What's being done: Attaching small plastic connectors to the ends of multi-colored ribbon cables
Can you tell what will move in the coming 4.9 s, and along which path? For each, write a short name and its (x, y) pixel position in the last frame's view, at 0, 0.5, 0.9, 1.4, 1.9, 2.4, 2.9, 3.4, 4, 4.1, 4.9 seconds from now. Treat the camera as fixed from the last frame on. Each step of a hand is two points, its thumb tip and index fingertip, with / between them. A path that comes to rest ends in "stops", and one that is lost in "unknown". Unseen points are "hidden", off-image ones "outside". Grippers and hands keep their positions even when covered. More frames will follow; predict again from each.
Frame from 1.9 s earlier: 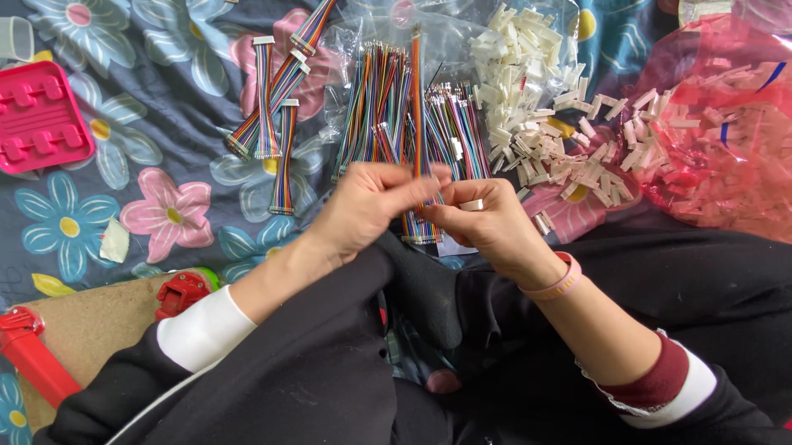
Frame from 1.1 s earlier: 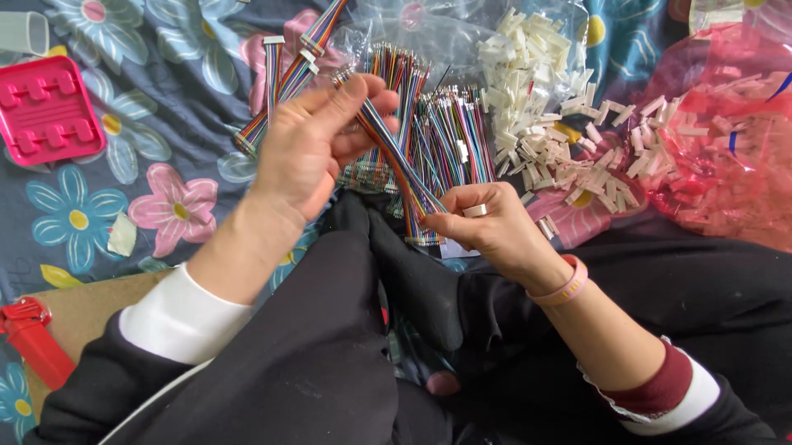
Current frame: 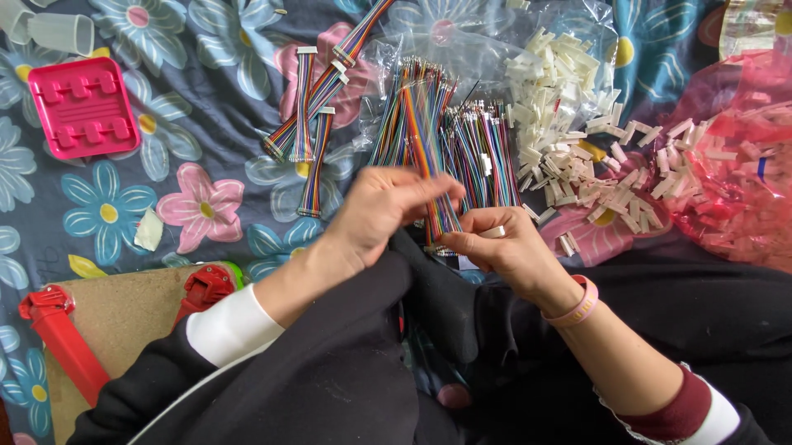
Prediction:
rainbow ribbon cable: (428, 167) (427, 240) (434, 253) stops
handful of white plastic connectors: (493, 232) (524, 206) (533, 200) (533, 203) (522, 203) (520, 204) (517, 201) (515, 204) (515, 209) stops
left hand: (451, 180)/(455, 189) (463, 196)/(467, 193) (474, 225)/(478, 223) (470, 224)/(473, 220) (471, 230)/(475, 227) (469, 235)/(474, 227) (470, 235)/(476, 232) (470, 233)/(471, 237) (472, 236)/(475, 234) stops
right hand: (446, 241)/(459, 252) (469, 200)/(457, 212) (486, 187)/(470, 191) (486, 181)/(466, 187) (467, 185)/(461, 191) (458, 203)/(452, 199) (447, 201)/(453, 199) (459, 207)/(464, 199) (450, 211)/(451, 208) (449, 211)/(451, 209) (468, 213)/(466, 206)

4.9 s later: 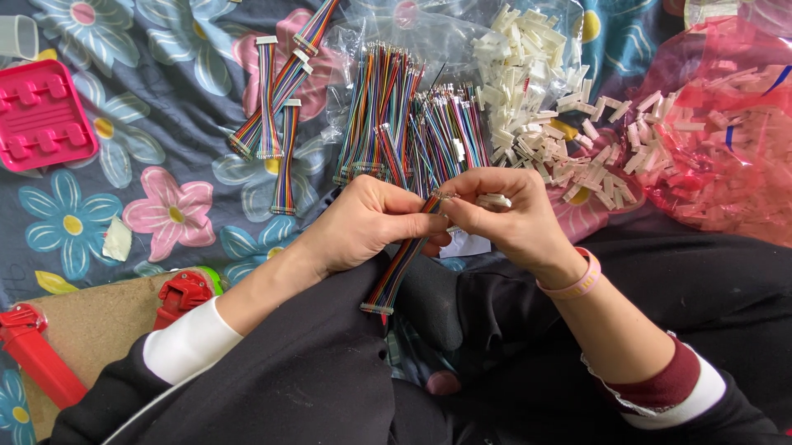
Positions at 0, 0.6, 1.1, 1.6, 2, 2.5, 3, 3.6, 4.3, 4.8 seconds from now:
rainbow ribbon cable: (407, 251) (405, 259) (408, 259) (403, 255) (404, 256) (404, 257) (405, 242) (411, 207) (415, 195) (423, 203)
handful of white plastic connectors: (494, 201) (499, 199) (498, 201) (497, 202) (497, 203) (493, 196) (506, 188) (511, 191) (500, 200) (460, 223)
left hand: (450, 232)/(451, 232) (455, 232)/(458, 227) (453, 234)/(452, 235) (449, 230)/(450, 225) (453, 231)/(454, 226) (455, 226)/(455, 231) (456, 197)/(458, 205) (443, 193)/(432, 214) (437, 210)/(438, 213) (433, 216)/(437, 222)
right hand: (443, 206)/(441, 199) (448, 188)/(438, 205) (452, 183)/(451, 215) (456, 182)/(457, 223) (447, 183)/(449, 227) (435, 186)/(427, 188) (452, 163)/(435, 169) (469, 164)/(443, 166) (451, 177)/(433, 181) (444, 192)/(430, 181)

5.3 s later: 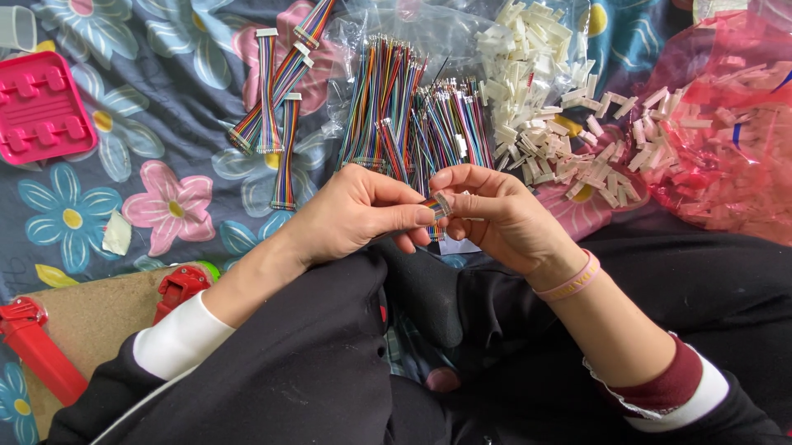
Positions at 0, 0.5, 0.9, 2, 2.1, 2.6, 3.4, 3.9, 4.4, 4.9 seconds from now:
rainbow ribbon cable: (427, 205) (426, 204) (433, 228) (363, 244) (364, 245) (362, 244) (365, 244) (361, 246) (356, 247) (357, 252)
white plastic connector: (443, 203) (442, 202) (432, 208) (445, 213) (446, 213) (446, 213) (444, 214) (441, 216) (436, 219) (428, 215)
handful of white plastic connectors: (464, 198) (464, 203) (463, 207) (475, 229) (475, 230) (476, 230) (477, 230) (478, 232) (472, 209) (468, 216)
left hand: (434, 221)/(437, 225) (431, 222)/(436, 223) (438, 244)/(442, 243) (427, 232)/(425, 236) (427, 232)/(426, 236) (424, 231)/(424, 235) (425, 234)/(425, 237) (422, 236)/(422, 238) (418, 239)/(418, 241) (415, 236)/(416, 244)
right hand: (444, 201)/(436, 186) (439, 208)/(426, 193) (440, 220)/(432, 203) (453, 215)/(446, 206) (453, 216)/(445, 206) (454, 214)/(444, 206) (453, 214)/(444, 206) (450, 216)/(441, 208) (442, 223)/(439, 212) (425, 223)/(428, 215)

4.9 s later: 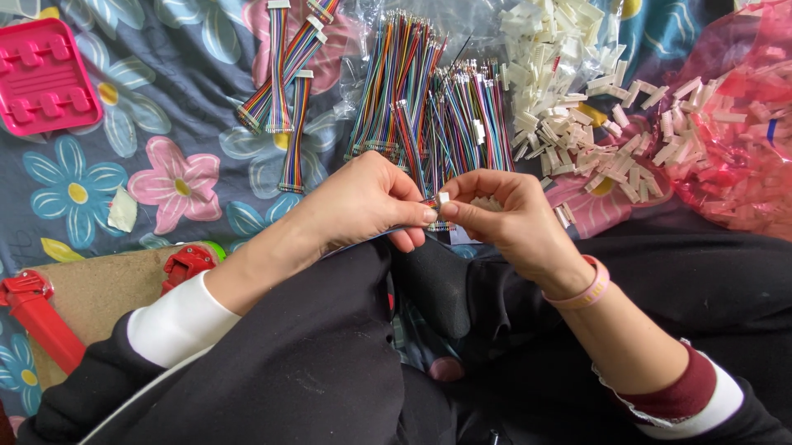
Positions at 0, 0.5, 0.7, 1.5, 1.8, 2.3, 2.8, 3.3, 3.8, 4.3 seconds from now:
rainbow ribbon cable: (369, 237) (369, 230) (367, 235) (361, 248) (425, 212) (447, 204) (408, 201) (355, 205) (386, 174) (362, 190)
white plastic connector: (443, 201) (447, 198) (447, 201) (444, 208) (461, 198) (471, 200) (439, 196) (435, 192) (420, 173) (434, 175)
left hand: (430, 223)/(431, 231) (423, 206)/(430, 215) (421, 206)/(425, 222) (417, 216)/(418, 238) (421, 214)/(404, 241) (427, 218)/(408, 247) (423, 210)/(422, 227) (424, 199)/(419, 212) (411, 184)/(408, 197) (429, 182)/(419, 192)
right hand: (440, 210)/(444, 201) (443, 202)/(446, 194) (444, 204)/(445, 195) (442, 216)/(442, 203) (431, 210)/(433, 200) (437, 211)/(434, 212) (436, 201)/(437, 196) (438, 192)/(436, 187) (434, 181)/(424, 187) (439, 183)/(425, 184)

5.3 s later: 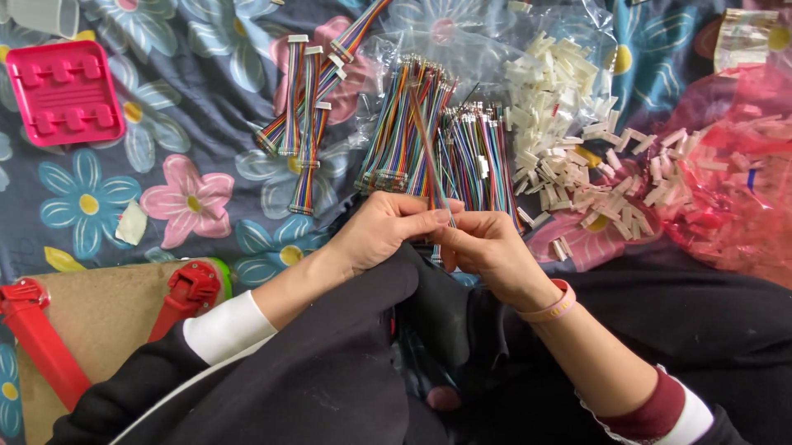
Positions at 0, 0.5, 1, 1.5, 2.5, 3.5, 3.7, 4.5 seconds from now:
rainbow ribbon cable: (432, 167) (413, 178) (420, 195) (433, 265) (432, 265) (460, 203) (466, 199) (451, 196)
left hand: (449, 212)/(458, 206) (423, 143)/(437, 147) (426, 138)/(439, 136) (476, 229)/(483, 224) (472, 234)/(476, 234) (480, 207)/(487, 210) (483, 203)/(494, 198) (455, 205)/(463, 211)
right hand: (432, 229)/(432, 249) (422, 242)/(434, 264) (421, 255)/(419, 263) (472, 188)/(451, 194) (471, 200)/(466, 203) (485, 181)/(473, 179) (499, 178)/(482, 178) (486, 197)/(470, 162)

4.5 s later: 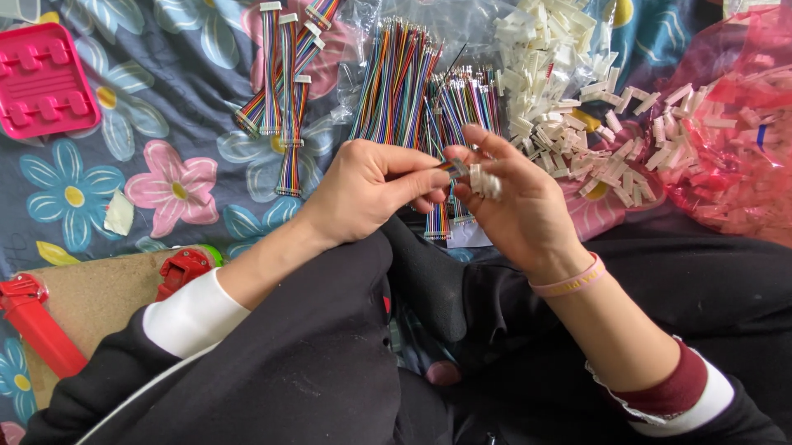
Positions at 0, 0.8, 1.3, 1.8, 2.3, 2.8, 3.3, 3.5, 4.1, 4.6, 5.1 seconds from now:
rainbow ribbon cable: (441, 168) (437, 205) (437, 202) (375, 232) (377, 221) (366, 227) (365, 230) (365, 229) (365, 237) (372, 241) (391, 224)
white plastic connector: (475, 177) (454, 195) (453, 198) (450, 208) (449, 204) (451, 206) (445, 207) (443, 206) (442, 212) (437, 213) (432, 211)
handful of white plastic connectors: (490, 185) hidden hidden hidden hidden hidden hidden hidden hidden hidden (473, 212)
left hand: (446, 177)/(454, 183) (441, 215)/(446, 218) (440, 212)/(443, 216) (428, 227)/(430, 229) (428, 216)/(434, 220) (429, 225)/(431, 229) (426, 225)/(428, 228) (425, 223)/(426, 227) (423, 230)/(424, 234) stops
right hand: (479, 167)/(462, 130) (451, 189)/(440, 173) (450, 207)/(437, 193) (460, 207)/(447, 201) (462, 203)/(447, 197) (462, 207)/(448, 200) (456, 208)/(444, 200) (453, 210)/(442, 202) (450, 214)/(444, 205) (439, 219)/(438, 210) (429, 217)/(432, 211)

